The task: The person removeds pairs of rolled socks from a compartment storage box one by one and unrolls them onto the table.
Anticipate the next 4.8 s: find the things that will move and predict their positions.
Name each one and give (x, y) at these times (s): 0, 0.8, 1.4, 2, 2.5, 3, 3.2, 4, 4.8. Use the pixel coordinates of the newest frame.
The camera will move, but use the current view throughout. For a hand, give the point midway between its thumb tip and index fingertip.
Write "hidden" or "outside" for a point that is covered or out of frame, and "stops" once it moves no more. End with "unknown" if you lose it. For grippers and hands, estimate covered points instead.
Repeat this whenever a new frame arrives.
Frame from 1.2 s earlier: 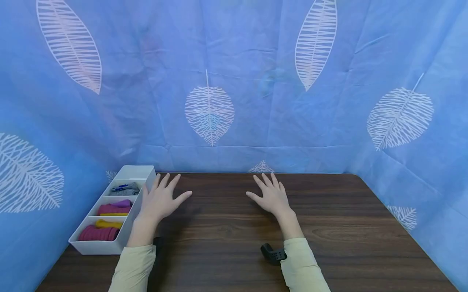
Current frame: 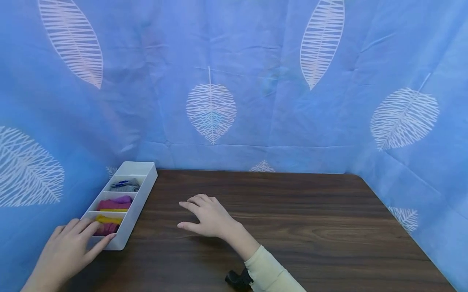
magenta sock with yellow cuff: (107, 229) (107, 229) (107, 229) (104, 233) (105, 231) (99, 229) (96, 230) (104, 227) (140, 213)
magenta sock with yellow cuff: (110, 221) (110, 221) (110, 221) (104, 226) (104, 225) (104, 220) (103, 218) (116, 210) (146, 217)
right hand: (184, 214) (131, 226) (122, 230) (118, 231) (118, 233) (119, 224) (118, 223) (135, 215) (169, 201)

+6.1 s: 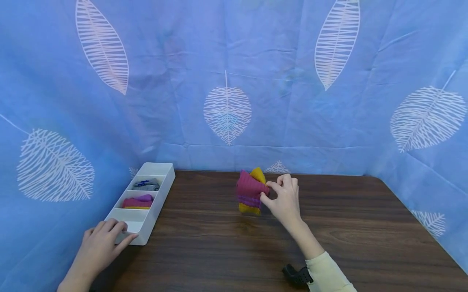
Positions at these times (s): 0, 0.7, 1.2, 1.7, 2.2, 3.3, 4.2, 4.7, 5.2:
magenta sock with yellow cuff: (250, 189) (238, 211) (234, 216) (233, 218) (232, 227) (239, 223) (247, 215) (250, 214) (247, 216)
magenta sock with yellow cuff: (253, 195) (243, 203) (242, 209) (244, 211) (241, 222) (241, 230) (245, 226) stops
left hand: (137, 236) (136, 236) (147, 230) (190, 227) (222, 233) (242, 222) (246, 207) (254, 213) (252, 204)
right hand: (268, 191) (254, 213) (252, 221) (253, 218) (257, 215) (256, 238) (248, 249) stops

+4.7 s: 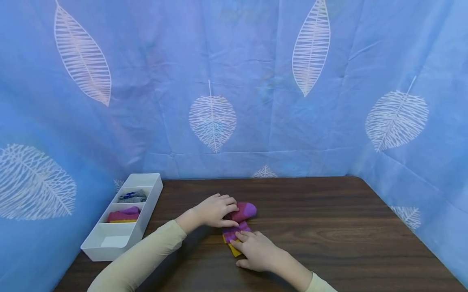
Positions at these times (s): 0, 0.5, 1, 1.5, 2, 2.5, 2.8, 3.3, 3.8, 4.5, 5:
magenta sock with yellow cuff: (239, 219) (236, 222) (235, 217) (235, 216) (235, 215) (235, 213) (235, 212) stops
magenta sock with yellow cuff: (235, 232) (234, 231) (234, 225) (234, 224) (235, 223) (234, 221) (235, 220) stops
left hand: (243, 218) (241, 209) (241, 200) (241, 199) (240, 195) (240, 193) (240, 196) (234, 187) (231, 187) (221, 180) (226, 189)

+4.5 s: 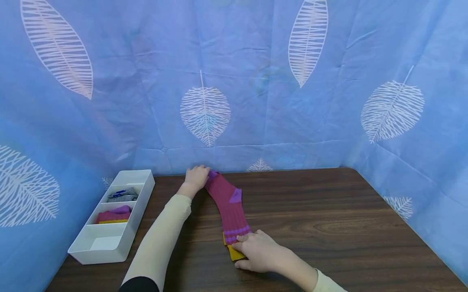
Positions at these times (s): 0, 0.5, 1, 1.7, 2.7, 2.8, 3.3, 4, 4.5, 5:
magenta sock with yellow cuff: (229, 204) (230, 205) (230, 207) (247, 210) (270, 219) (272, 220) (285, 224) (295, 222) stops
magenta sock with yellow cuff: (230, 213) (231, 213) (232, 214) (248, 216) (270, 224) (272, 225) (286, 227) (292, 225) stops
left hand: (215, 174) (221, 184) (222, 185) (224, 199) (250, 249) (254, 257) (277, 279) (306, 283) (295, 252) (293, 214)
right hand: (239, 257) (238, 257) (245, 254) (288, 242) (318, 217) (319, 214) (314, 201) (308, 194) (315, 204) (316, 229)

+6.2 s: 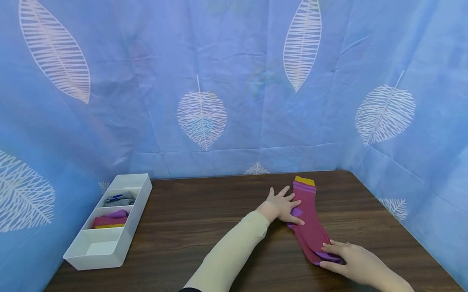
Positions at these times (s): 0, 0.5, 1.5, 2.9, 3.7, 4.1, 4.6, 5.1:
magenta sock with yellow cuff: (307, 221) (322, 221) (357, 217) (371, 215) (370, 212) (362, 211) (332, 213) (331, 219)
magenta sock with yellow cuff: (303, 229) (319, 229) (355, 224) (370, 222) (362, 219) stops
right hand: (326, 256) (347, 247) (385, 245) (410, 250) (416, 236) (404, 237) (375, 244) (371, 260)

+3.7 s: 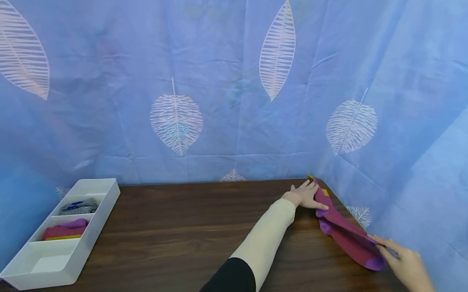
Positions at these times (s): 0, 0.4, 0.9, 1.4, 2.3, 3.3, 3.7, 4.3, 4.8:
magenta sock with yellow cuff: (336, 219) (329, 219) (299, 222) (297, 228) (294, 231) (280, 228) stops
left hand: (329, 196) (319, 197) (300, 205) (296, 208) (280, 212) (229, 226) (190, 237) (137, 236) (103, 236)
right hand: (377, 241) (367, 241) (341, 249) (338, 265) (338, 269) (306, 229) (275, 224) (239, 231) (214, 236)

